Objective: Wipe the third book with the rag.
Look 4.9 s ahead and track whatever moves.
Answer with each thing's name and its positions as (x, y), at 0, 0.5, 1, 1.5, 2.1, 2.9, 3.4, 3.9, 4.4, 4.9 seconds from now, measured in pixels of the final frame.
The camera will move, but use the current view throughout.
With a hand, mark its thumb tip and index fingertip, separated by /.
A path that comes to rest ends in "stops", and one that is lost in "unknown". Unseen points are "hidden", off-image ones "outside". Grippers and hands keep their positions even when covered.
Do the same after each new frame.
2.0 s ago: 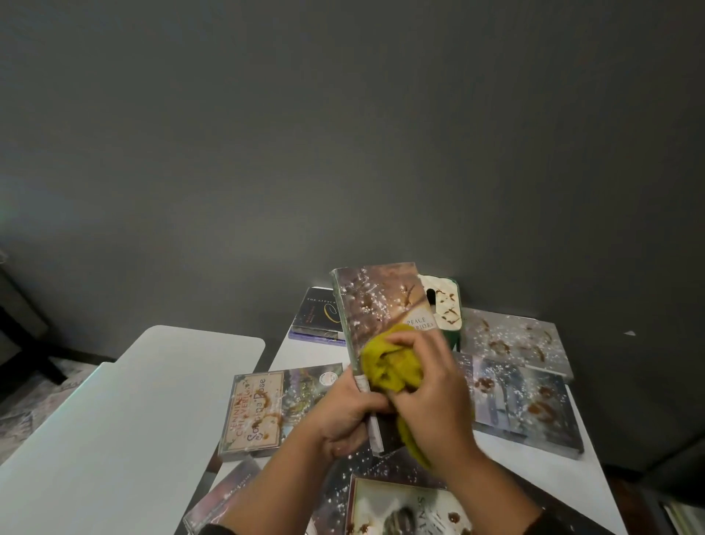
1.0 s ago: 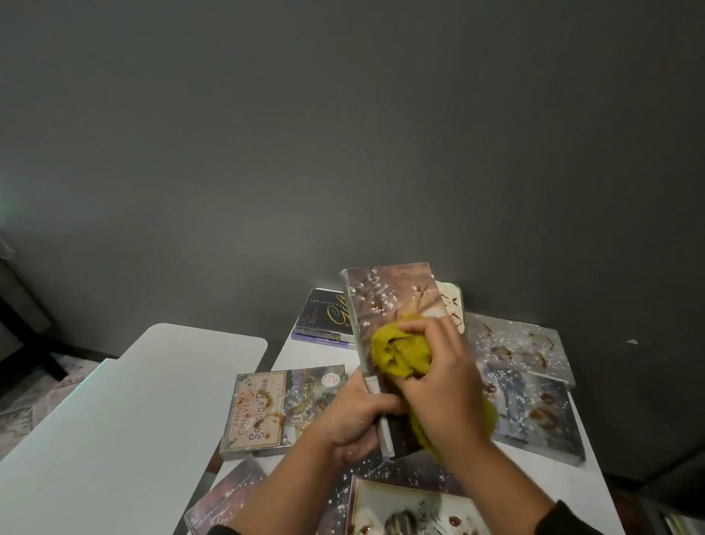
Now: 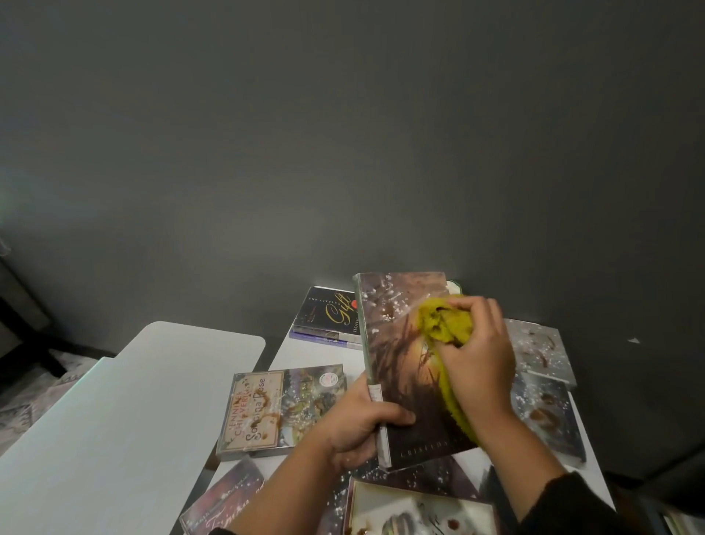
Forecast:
yellow-green rag: (445, 323) (435, 326) (442, 322) (446, 314) (462, 318) (417, 329) (413, 318) (420, 312) (436, 306) (415, 343)
brown sunset-cover book: (414, 366) (417, 369) (423, 378) (434, 384) (438, 391) (430, 391) (430, 403) (428, 404) (428, 391) (413, 368)
left hand: (415, 429)/(423, 387) (413, 393)/(417, 370) (411, 415)/(419, 380) (415, 425)/(427, 385) (422, 435)/(436, 395) (418, 425)/(434, 386) (420, 430)/(440, 391) (418, 432)/(436, 387) (422, 412)/(433, 374) (397, 343)/(420, 354)
right hand: (431, 334)/(444, 306) (423, 342)/(432, 310) (427, 335)/(442, 309) (430, 324)/(448, 297) (447, 325)/(465, 303) (408, 343)/(420, 307) (402, 329)/(415, 295) (413, 321)/(428, 288) (428, 314)/(446, 285) (410, 352)/(425, 322)

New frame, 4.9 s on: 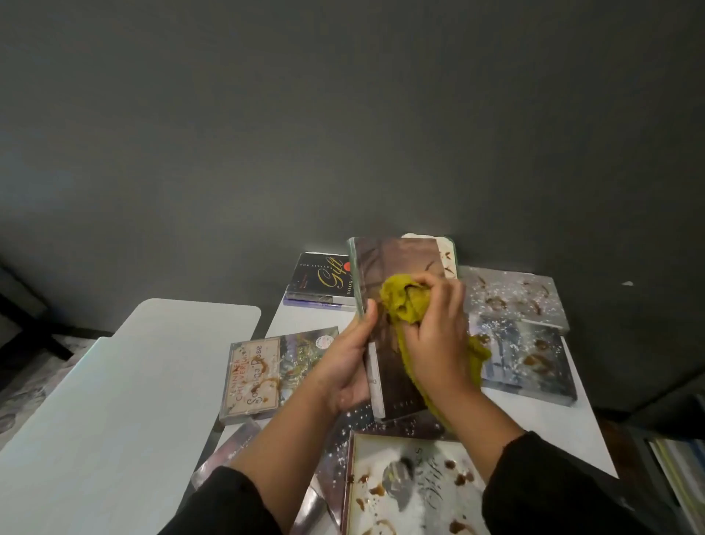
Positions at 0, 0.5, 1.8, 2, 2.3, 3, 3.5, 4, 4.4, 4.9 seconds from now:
yellow-green rag: (404, 300) (392, 340) (473, 341) (510, 350) (522, 340) (432, 299) (449, 296) (403, 328) (357, 368) (387, 338)
brown sunset-cover book: (403, 324) (399, 305) (413, 316) (419, 330) (419, 348) (427, 337) (427, 341) (425, 326) (412, 311) (411, 311)
left hand: (385, 300)/(411, 311) (365, 297)/(417, 317) (353, 299)/(374, 298) (358, 314)/(351, 306) (351, 312)/(378, 323) (356, 297)/(407, 313) (350, 302)/(404, 316) (346, 296)/(402, 306) (335, 291)/(387, 309) (332, 294)/(388, 300)
right hand: (400, 309)/(414, 278) (392, 350)/(398, 314) (436, 341)/(457, 309) (477, 333)/(479, 304) (488, 319)/(495, 297) (445, 323)/(429, 267) (462, 321)/(447, 267) (429, 356)/(403, 302) (378, 383)/(350, 335) (406, 364)/(386, 308)

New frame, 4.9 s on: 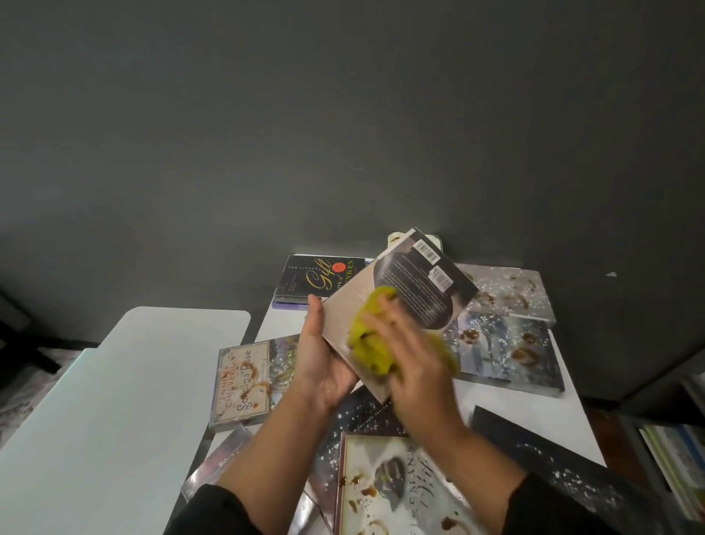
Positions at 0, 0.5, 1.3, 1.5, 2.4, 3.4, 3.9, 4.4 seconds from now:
yellow-green rag: (372, 336) (359, 343) (368, 330) (440, 268) (429, 307) (351, 293) (362, 287) (361, 287)
brown sunset-cover book: (397, 309) (383, 288) (394, 341) (401, 353) (364, 308) (305, 255) (319, 258) (317, 259)
black Gift Book of KenKen: (317, 277) (317, 277) (317, 277) (317, 277) (317, 277) (317, 277) (304, 289) (299, 288)
left hand: (317, 295)/(373, 299) (296, 286)/(351, 285) (353, 328)/(378, 321) (366, 373)/(379, 356) (317, 352)/(347, 302) (268, 295)/(270, 292) (289, 292)/(279, 294) (282, 296)/(277, 303)
right hand: (393, 362)/(371, 307) (392, 359)/(358, 311) (382, 345)/(359, 292) (444, 282)/(438, 234) (416, 259)/(408, 264) (340, 275)/(341, 268) (353, 272)/(357, 265) (350, 271)/(355, 265)

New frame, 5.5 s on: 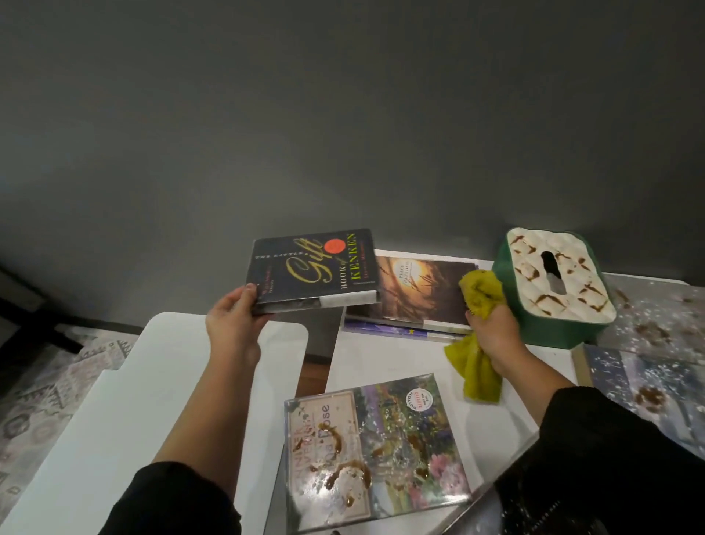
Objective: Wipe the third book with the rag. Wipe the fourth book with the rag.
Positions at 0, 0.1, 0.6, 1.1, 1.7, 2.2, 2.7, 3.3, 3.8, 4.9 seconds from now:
yellow-green rag: (478, 331) (479, 330) (486, 336) (483, 339) (481, 346) (480, 355) (512, 366) (479, 481) (470, 484) (671, 500)
brown sunset-cover book: (416, 291) (428, 291) (414, 340) stops
black Gift Book of KenKen: (314, 269) (344, 268) (412, 274) (412, 279) (413, 282) (414, 284) (425, 295) (428, 370) stops
floral Sonoma Rose book: (372, 450) (372, 450) (372, 450) (372, 450) (372, 450) (372, 450) (372, 450) (370, 447) (367, 445) (465, 421)
left hand: (253, 287)/(256, 286) (282, 280)/(284, 279) (360, 282)/(352, 281) (363, 298)/(350, 288) (355, 305)/(351, 296) (359, 309)/(355, 297) (383, 318)/(357, 288) (297, 426)/(276, 400) (285, 436)/(309, 456) (355, 413)/(372, 395)
right hand: (466, 309)/(467, 303) (468, 306)/(472, 297) (474, 307)/(474, 296) (471, 311)/(472, 301) (469, 316)/(472, 316) (469, 325)/(469, 323) (498, 340)/(505, 318) (461, 447)/(471, 414) (448, 448)/(461, 420) (665, 423)/(618, 407)

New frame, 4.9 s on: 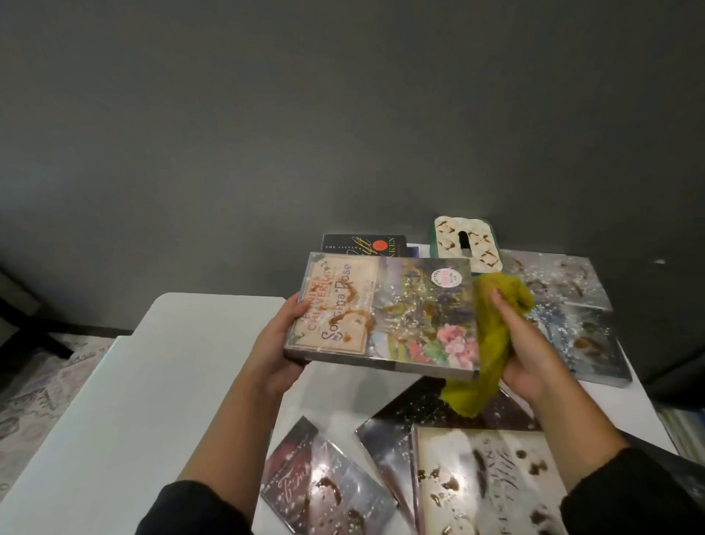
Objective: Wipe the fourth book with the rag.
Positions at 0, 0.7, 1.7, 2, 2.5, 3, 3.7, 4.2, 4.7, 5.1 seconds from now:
yellow-green rag: (490, 336) (597, 345) (548, 328) (523, 358) (510, 359) (522, 342) (509, 330) (503, 332) (492, 347) (511, 318)
floral Sonoma Rose book: (383, 312) (504, 283) (476, 296) (470, 290) (480, 291) (490, 296) (485, 299) (490, 295) stops
left hand: (314, 304)/(325, 296) (455, 264)/(485, 253) (488, 295)/(501, 272) (488, 291)/(496, 270) (505, 304)/(505, 279) (519, 313)/(518, 285) (510, 317)/(510, 291) (515, 310)/(519, 289) (512, 300)/(517, 285) (504, 297)/(516, 283)
right hand: (483, 292)/(468, 293) (597, 280)/(578, 276) (538, 352)/(538, 303) (501, 395)/(502, 335) (501, 387)/(495, 345) (504, 360)/(510, 332) (494, 352)/(502, 323) (491, 355)/(497, 323) (488, 371)/(487, 340) (499, 341)/(511, 310)

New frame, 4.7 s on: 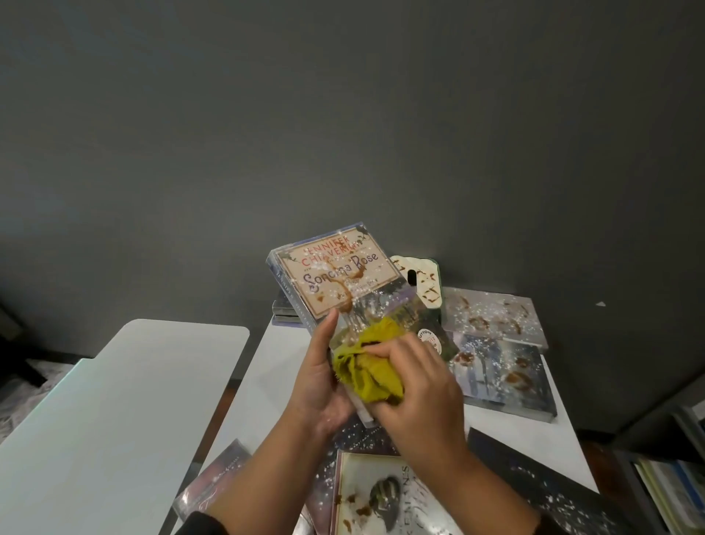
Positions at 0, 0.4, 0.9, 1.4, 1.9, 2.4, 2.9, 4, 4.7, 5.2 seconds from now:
yellow-green rag: (369, 364) (397, 340) (403, 329) (412, 320) (430, 314) (424, 315) (427, 317) (430, 309) (399, 345) (437, 322)
floral Sonoma Rose book: (357, 313) (358, 316) (358, 322) (364, 326) (371, 330) (371, 337) (375, 344) (376, 353) (379, 352) (395, 366)
left hand: (358, 318)/(387, 310) (354, 316)/(391, 309) (348, 318)/(391, 313) (354, 322)/(396, 319) (366, 336)/(401, 331) (361, 339)/(399, 333) (403, 407)/(399, 357) (392, 419)/(390, 356) (390, 409)/(397, 358) (399, 416)/(393, 360)
right hand: (363, 385)/(366, 358) (386, 361)/(397, 333) (398, 357)/(400, 317) (406, 340)/(423, 279) (426, 328)/(436, 285) (421, 332)/(429, 286) (422, 334)/(427, 289) (422, 319)/(426, 287) (386, 355)/(389, 319) (421, 332)/(426, 303)

